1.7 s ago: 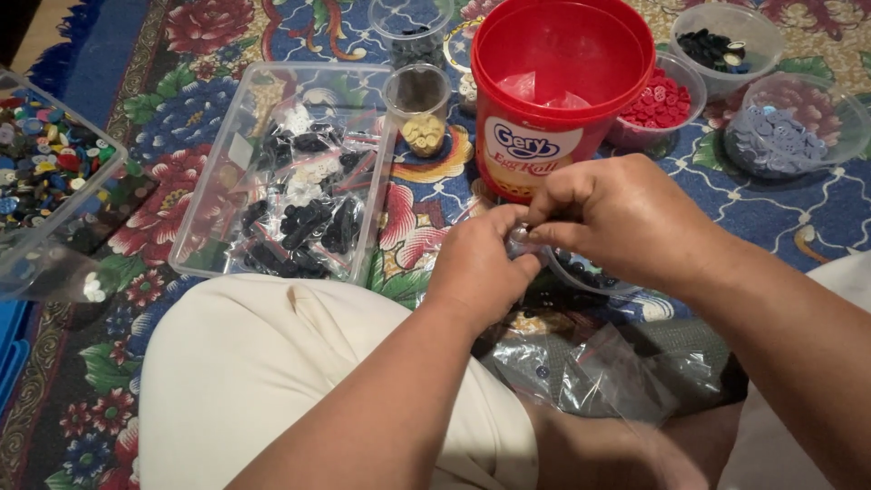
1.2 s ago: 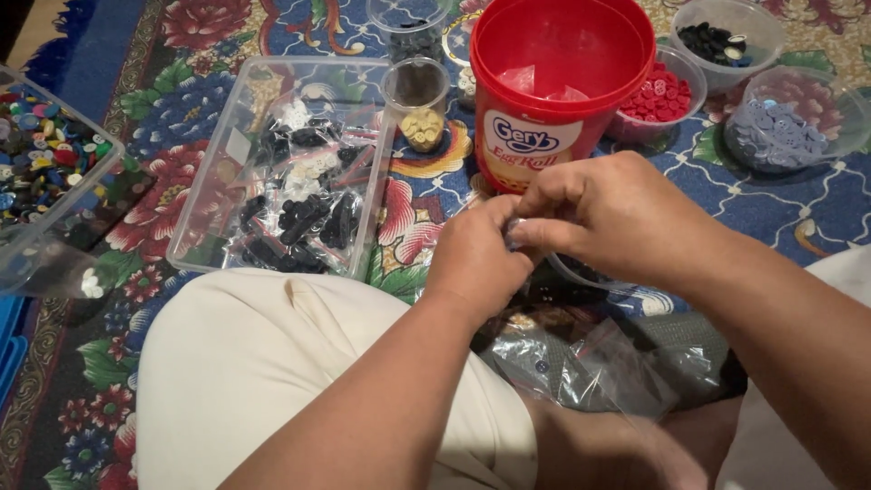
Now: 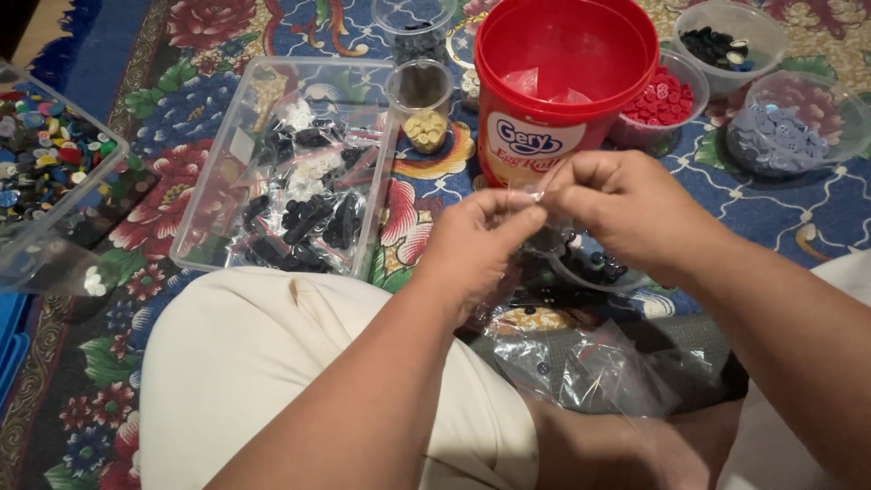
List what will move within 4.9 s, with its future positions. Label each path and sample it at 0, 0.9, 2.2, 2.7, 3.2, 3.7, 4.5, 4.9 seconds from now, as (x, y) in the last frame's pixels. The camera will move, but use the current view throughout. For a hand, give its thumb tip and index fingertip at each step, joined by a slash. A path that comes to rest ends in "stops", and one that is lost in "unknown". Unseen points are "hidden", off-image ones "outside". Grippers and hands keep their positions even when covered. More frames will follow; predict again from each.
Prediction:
small clear zip bag: (514, 245) (517, 262) (496, 249) (500, 249) (524, 246) (527, 238) (540, 249) (518, 229)
left hand: (534, 219)/(534, 209) (510, 263)/(517, 265) (463, 195)/(464, 193) (476, 212)/(474, 206) (545, 257)/(540, 245) (516, 242)/(507, 257) (558, 269)/(549, 236) (528, 246)/(516, 198)
right hand: (552, 199)/(545, 210) (561, 330)/(563, 327) (552, 238)/(555, 243) (541, 224)/(547, 235) (534, 232)/(559, 251) (544, 242)/(564, 255) (560, 244)/(565, 230) (636, 208)/(635, 214)

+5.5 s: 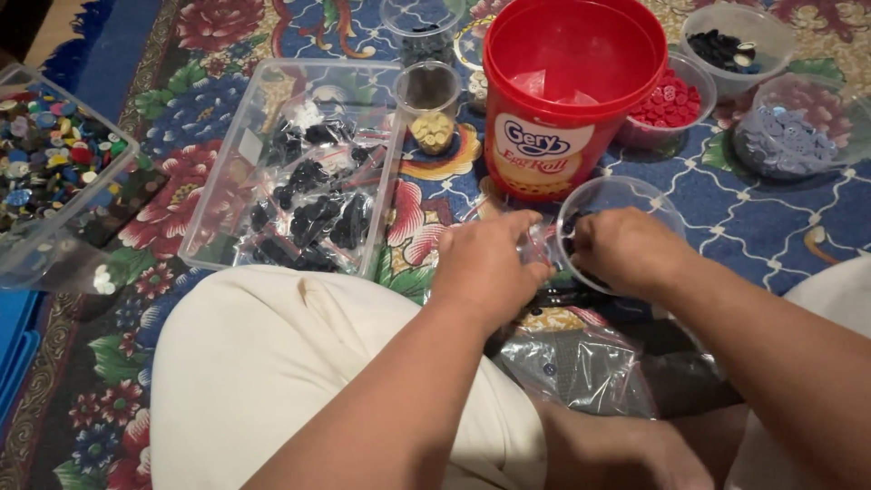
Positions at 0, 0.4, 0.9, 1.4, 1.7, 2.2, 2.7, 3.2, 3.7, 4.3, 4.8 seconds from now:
small clear zip bag: (533, 245) (531, 245) (532, 243) (533, 252) (532, 256) (537, 261) (502, 242) (499, 242) (543, 255) (530, 247) (528, 245)
left hand: (536, 273)/(534, 221) (542, 268)/(537, 229) (549, 271)/(529, 222) (549, 283)/(537, 239) (543, 285)/(533, 241) (557, 288)/(552, 242) (583, 299)/(574, 241) (568, 290)/(567, 234) (566, 283)/(555, 237) (553, 289)/(539, 243) (542, 281)/(528, 237)
right hand: (577, 262)/(584, 256) (544, 252)/(549, 256) (607, 270)/(597, 263) (571, 268)/(576, 258) (575, 273)/(580, 268) (551, 269)/(556, 270) (696, 265)/(697, 256) (699, 189)/(707, 195) (564, 248)/(559, 246) (614, 257)/(625, 262) (573, 225)/(570, 222)

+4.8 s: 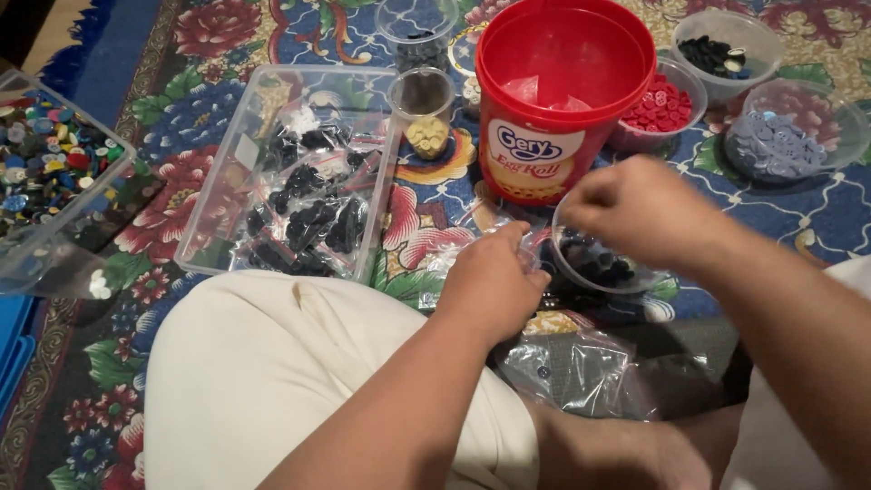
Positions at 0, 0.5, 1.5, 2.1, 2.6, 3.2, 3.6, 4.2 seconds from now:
clear plastic cup of dark buttons: (611, 241) (611, 241) (611, 241) (629, 237) stops
left hand: (539, 281)/(525, 237) (550, 275)/(524, 237) (535, 288)/(525, 278) (545, 290)/(531, 276) (532, 280)/(527, 263) (538, 265)/(524, 243) (537, 259)/(520, 230) (536, 265)/(517, 229)
right hand: (568, 224)/(566, 222) (587, 251)/(587, 247) (631, 238)/(617, 238) (625, 238)/(614, 236) (531, 264)/(525, 261) (514, 243)/(508, 249) (551, 236)/(533, 228) (596, 234)/(596, 240)

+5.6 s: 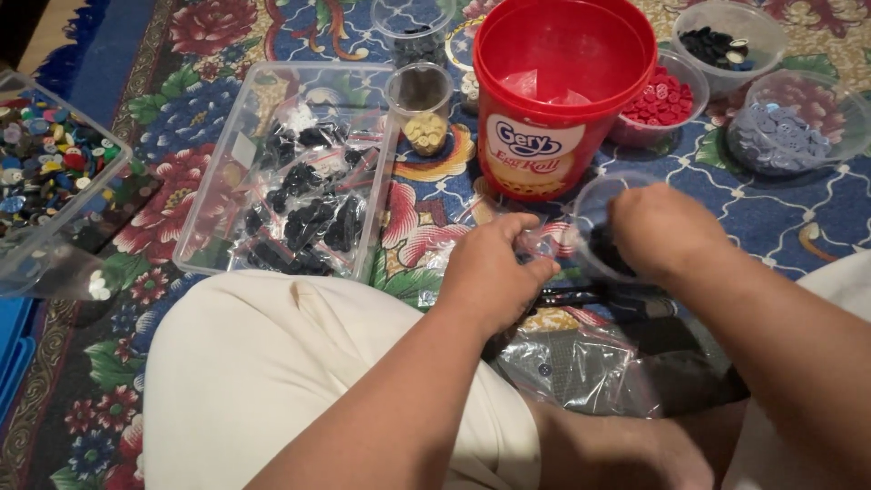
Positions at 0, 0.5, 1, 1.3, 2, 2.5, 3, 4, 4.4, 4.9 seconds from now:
left hand: (543, 271)/(530, 226) (547, 278)/(533, 233) (545, 282)/(541, 245) (549, 274)/(537, 234) (548, 270)/(532, 233) (537, 267)/(533, 226) (537, 266)/(521, 227) (533, 277)/(538, 244) (543, 276)/(526, 239) (543, 274)/(527, 235)
right hand: (631, 236)/(628, 237) (624, 234)/(618, 243) (546, 247)/(538, 246) (557, 226)/(549, 222) (604, 217)/(604, 210) (543, 232)/(534, 224) (609, 238)/(609, 228) (532, 256)/(538, 266) (606, 250)/(628, 245) (610, 251)/(623, 250)

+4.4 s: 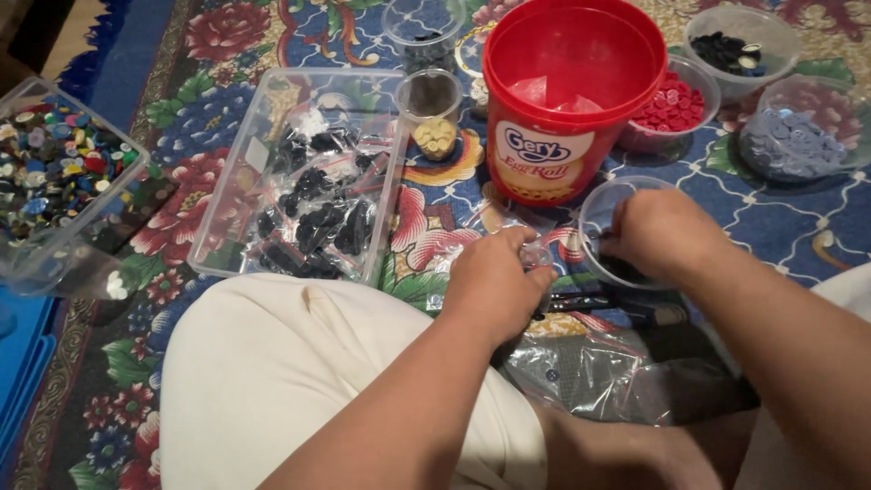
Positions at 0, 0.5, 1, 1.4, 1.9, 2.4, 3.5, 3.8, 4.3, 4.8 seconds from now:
left hand: (545, 278)/(529, 241) (545, 276)/(529, 237) (547, 275)/(530, 243) (539, 281)/(543, 257) (536, 269)/(528, 226) (532, 271)/(529, 236) (559, 275)/(536, 228) (550, 280)/(537, 235) (543, 280)/(538, 245) (547, 286)/(541, 251)
right hand: (610, 252)/(631, 247) (613, 253)/(627, 252) (616, 254)/(626, 253) (533, 256)/(553, 264) (547, 237)/(563, 260) (630, 276)/(628, 266) (533, 243)/(551, 275) (542, 263)/(563, 284) (637, 233)/(629, 220) (642, 264)/(636, 254)

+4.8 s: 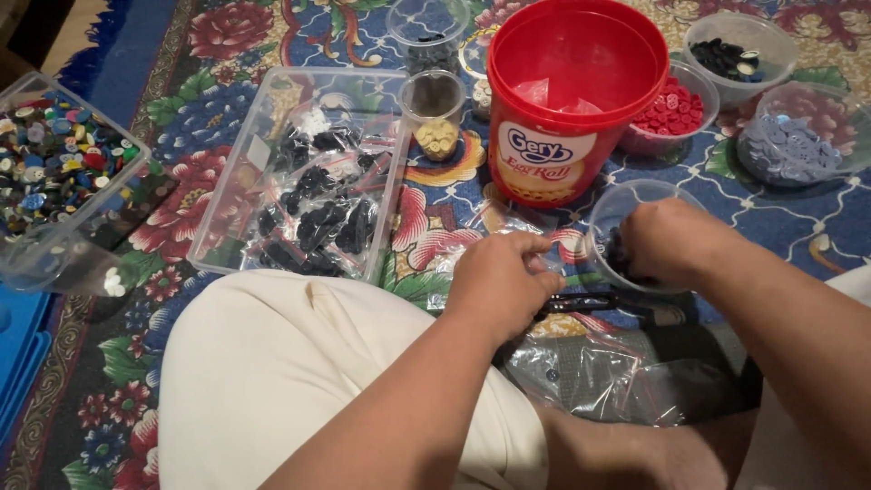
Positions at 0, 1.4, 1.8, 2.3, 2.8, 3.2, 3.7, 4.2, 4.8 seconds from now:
left hand: (551, 287)/(544, 253) (563, 289)/(555, 267) (563, 285)/(549, 251) (565, 289)/(551, 254) (561, 289)/(547, 254) (559, 292)/(551, 262) (558, 288)/(545, 248) (563, 288)/(550, 248) (561, 293)/(550, 267)
right hand: (644, 267)/(638, 257) (570, 262)/(567, 267) (638, 253)/(635, 242) (625, 260)/(626, 258) (605, 226)/(606, 233) (555, 267)/(560, 273) (627, 239)/(637, 235) (625, 223)/(630, 236) (550, 270)/(553, 275)

